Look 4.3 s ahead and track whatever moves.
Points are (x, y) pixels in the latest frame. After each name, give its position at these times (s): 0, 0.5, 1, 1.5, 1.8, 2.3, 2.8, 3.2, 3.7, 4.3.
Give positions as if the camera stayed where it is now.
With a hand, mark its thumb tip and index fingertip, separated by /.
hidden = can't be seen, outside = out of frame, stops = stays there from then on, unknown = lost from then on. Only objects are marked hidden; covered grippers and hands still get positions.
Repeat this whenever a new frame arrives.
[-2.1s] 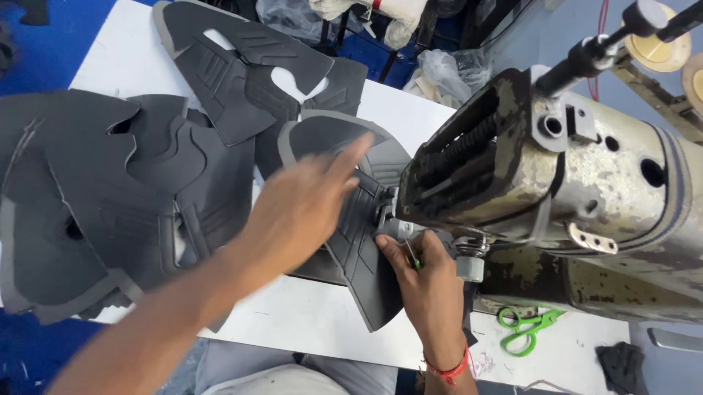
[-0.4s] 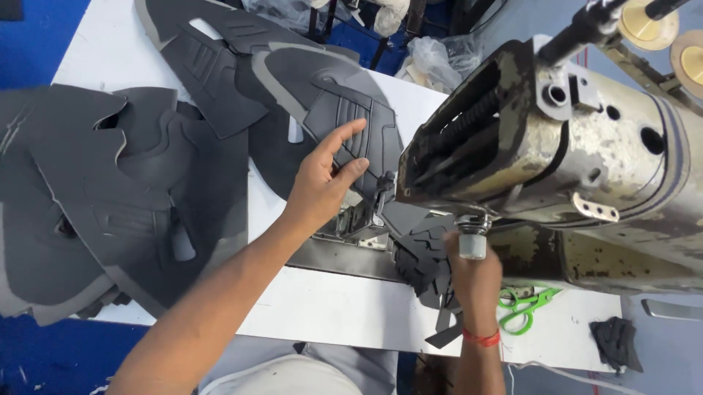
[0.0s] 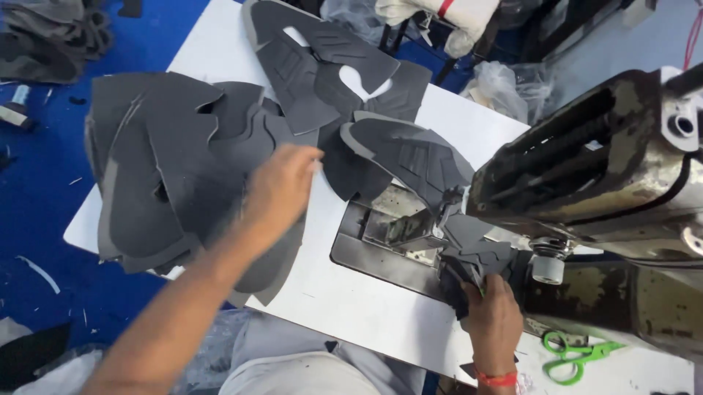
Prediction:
black shoe upper with grey edge: (220, 170) (227, 203) (367, 307) (387, 308) (384, 306) (393, 308) (394, 306) (397, 298) (405, 274) (409, 232)
green-handled thread snips: hidden (509, 323) (552, 381) (448, 354) (439, 352) (469, 348) (464, 331) (466, 326) (462, 292) (469, 251)
small black trim strip: hidden (493, 301) (513, 331) (414, 310) (412, 305) (425, 316) (420, 309) (423, 306) (431, 295) (433, 265)
left hand: (318, 171)/(314, 150) (279, 190)/(261, 159) (354, 292)/(347, 279) (384, 312)/(381, 318) (387, 312)/(369, 319) (383, 325)/(376, 309) (380, 319)/(367, 310) (383, 316)/(371, 305) (397, 311)/(397, 289) (406, 270)/(397, 260)
right hand: (467, 282)/(485, 290) (481, 309)/(485, 308) (509, 350)/(519, 345) (414, 335)/(431, 321) (408, 335)/(426, 322) (452, 326)/(459, 311) (437, 314)/(447, 295) (439, 309)/(449, 294) (422, 285)/(460, 289) (427, 249)/(470, 253)

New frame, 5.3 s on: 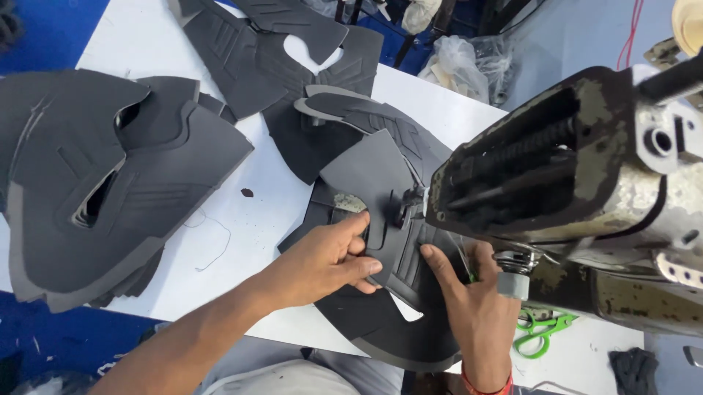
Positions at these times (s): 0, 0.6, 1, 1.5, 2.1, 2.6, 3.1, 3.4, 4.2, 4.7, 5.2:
black shoe upper with grey edge: (379, 121) (379, 121) (379, 121) (379, 121) (379, 121) (379, 121) (379, 121) (379, 121) (286, 120) (223, 72) (297, 74)
black shoe upper with grey edge: (373, 241) (387, 221) (393, 231) (391, 239) (390, 250) (386, 253) (377, 217) (374, 220) (382, 223) stops
green-handled thread snips: (468, 269) hidden hidden hidden hidden hidden (433, 270) (429, 265) (394, 346) (373, 284) (343, 258)
left hand: (378, 258)/(374, 231) (386, 232)/(379, 204) (390, 209)/(374, 201) (390, 207)/(384, 195) (390, 203)/(376, 190) (416, 171)/(390, 153) (348, 235)/(327, 237) (351, 222)/(318, 230) (300, 143)/(348, 142) (310, 173)/(256, 142) (334, 168)/(272, 127)
right hand: (427, 248)/(461, 259) (466, 232)/(440, 206) (458, 202)/(471, 188) (448, 205)/(468, 190) (452, 207)/(455, 201) (482, 198)/(498, 183) (393, 258)/(408, 253) (399, 249)/(408, 255) (381, 334)/(369, 340) (341, 283)/(378, 262) (318, 252)/(347, 251)

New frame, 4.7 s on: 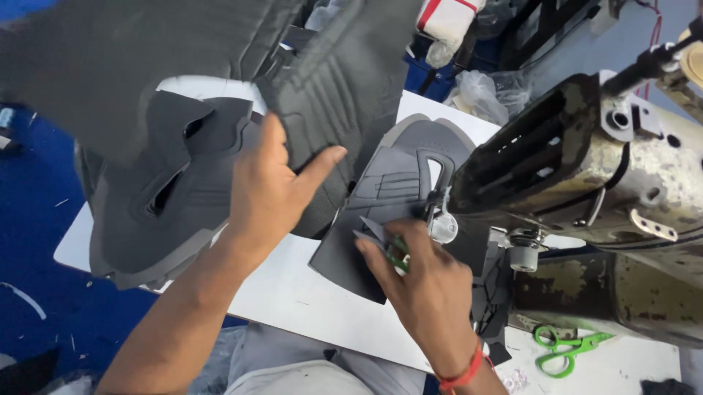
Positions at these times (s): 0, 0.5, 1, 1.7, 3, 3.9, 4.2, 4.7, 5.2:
black shoe upper with grey edge: (280, 71) (334, 74) (325, 53) hidden hidden hidden hidden hidden hidden
black shoe upper with grey edge: (398, 192) (398, 192) (383, 199) (393, 189) (392, 237) (401, 200) (394, 200) (402, 184) (407, 164)
green-handled thread snips: (390, 248) (365, 232) (443, 292) (421, 273) hidden (448, 257) (457, 276) (477, 269) hidden
left hand: (341, 152)/(300, 126) (361, 146)/(314, 113) (375, 205)/(379, 199) (379, 196)/(356, 164) (409, 225)/(403, 194) (394, 215)/(403, 174) (402, 244)/(404, 215) (406, 221)/(415, 191) (414, 189)/(422, 165)
right hand: (363, 246)/(395, 231) (343, 226)/(368, 226) (416, 282)/(432, 271) (403, 262)/(423, 263) (446, 231)/(451, 208) (423, 242)/(449, 262) (431, 263)/(448, 267) (449, 249)/(460, 250) (486, 245)/(467, 216)

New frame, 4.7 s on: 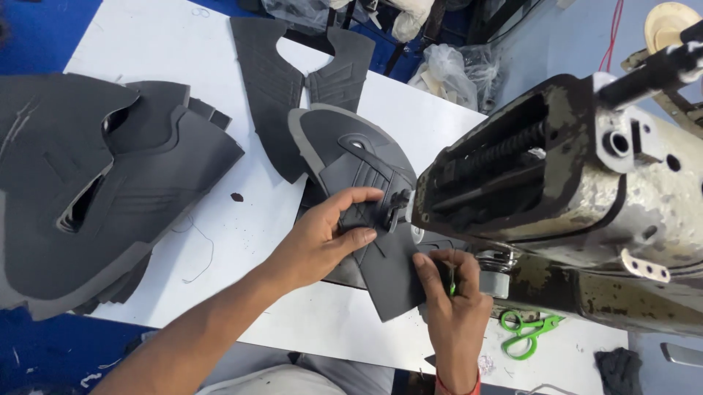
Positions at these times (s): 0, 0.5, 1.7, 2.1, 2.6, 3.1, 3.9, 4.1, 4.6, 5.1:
black shoe upper with grey edge: (368, 197) (373, 171) (352, 147) stops
black shoe upper with grey edge: (101, 189) (101, 189) (94, 198) (79, 186) (296, 328) (333, 325) (342, 326) (343, 324) (343, 318) (349, 318)
green-handled thread snips: (450, 281) hidden hidden (466, 325) (474, 376) (400, 350) (414, 332) (426, 334) (421, 334) (420, 317)
small black trim strip: hidden hidden hidden (453, 299) (452, 340) (359, 320) (372, 326) (376, 326) (377, 323) (381, 328)
left hand: (374, 235)/(384, 199) (383, 196)/(392, 167) (156, 207)/(136, 163) (100, 159)/(68, 117) (285, 322)/(281, 289) (333, 330)/(341, 307) (335, 350)/(334, 311) (339, 344)/(333, 310) (341, 336)/(338, 299) (351, 342)/(349, 307)
right hand: (421, 260)/(433, 259) (460, 246)/(442, 216) (469, 255)/(478, 254) (457, 307)/(450, 308) (444, 352)/(444, 352) (362, 347)/(377, 323) (399, 326)/(406, 303) (397, 328)/(409, 304) (396, 322)/(409, 308) (381, 306)/(422, 296)

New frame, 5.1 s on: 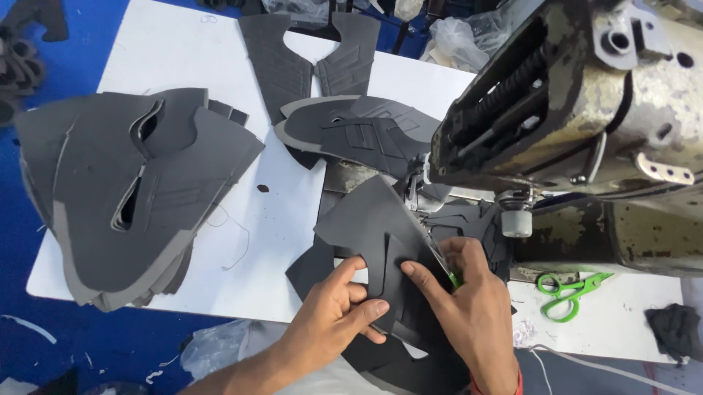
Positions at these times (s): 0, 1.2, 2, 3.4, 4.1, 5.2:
black shoe upper with grey edge: (362, 134) (362, 134) (362, 134) (362, 134) (362, 134) (261, 163)
black shoe upper with grey edge: (379, 274) (389, 211) (395, 186) (409, 196) (377, 152) (383, 156)
green-handled thread snips: (448, 270) (459, 208) (489, 210) hidden (451, 209) (425, 228)
left hand: (384, 300)/(379, 272) (393, 228)/(374, 193) (399, 204)/(390, 171) (417, 120)/(392, 91) (354, 169)/(317, 183) (342, 159)/(346, 154)
right hand: (409, 264)/(448, 252) (414, 204)/(445, 192) (456, 204)/(455, 184) (486, 172)/(487, 151) (413, 202)/(416, 193) (428, 266)/(413, 271)

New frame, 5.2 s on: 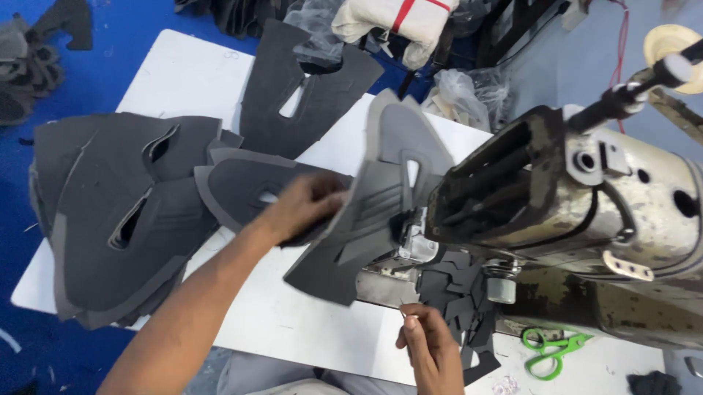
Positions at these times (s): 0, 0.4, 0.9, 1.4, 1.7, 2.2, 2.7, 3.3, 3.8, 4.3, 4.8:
black shoe upper with grey edge: (264, 195) (179, 113) (293, 122) (277, 108) stops
black shoe upper with grey edge: (379, 203) (379, 203) (379, 203) (378, 220) (366, 228) (377, 221) (360, 245) (366, 263) (365, 222) (383, 216) (381, 214)
green-handled thread snips: (415, 282) (404, 289) (364, 279) (428, 314) (430, 313) (418, 295) (454, 262) (464, 249) (439, 270) (442, 280) (471, 295)
left hand: (343, 201)/(347, 194) (368, 177)/(318, 169) (405, 201)/(356, 170) (369, 216)/(371, 206) (361, 251)/(360, 241) (363, 183)/(345, 129) (392, 241)/(395, 224) (393, 241)/(395, 224) (397, 207)/(411, 187) (368, 247)/(353, 188) (390, 245)/(395, 209)
right hand: (414, 313)/(399, 315) (381, 287)/(412, 271) (346, 268)/(370, 268) (404, 300)/(413, 282) (405, 299)/(421, 270) (400, 285)/(420, 272) (421, 263)/(444, 237) (424, 258)/(431, 238) (402, 261)/(435, 274) (416, 262)/(434, 277) (437, 279)/(446, 272)

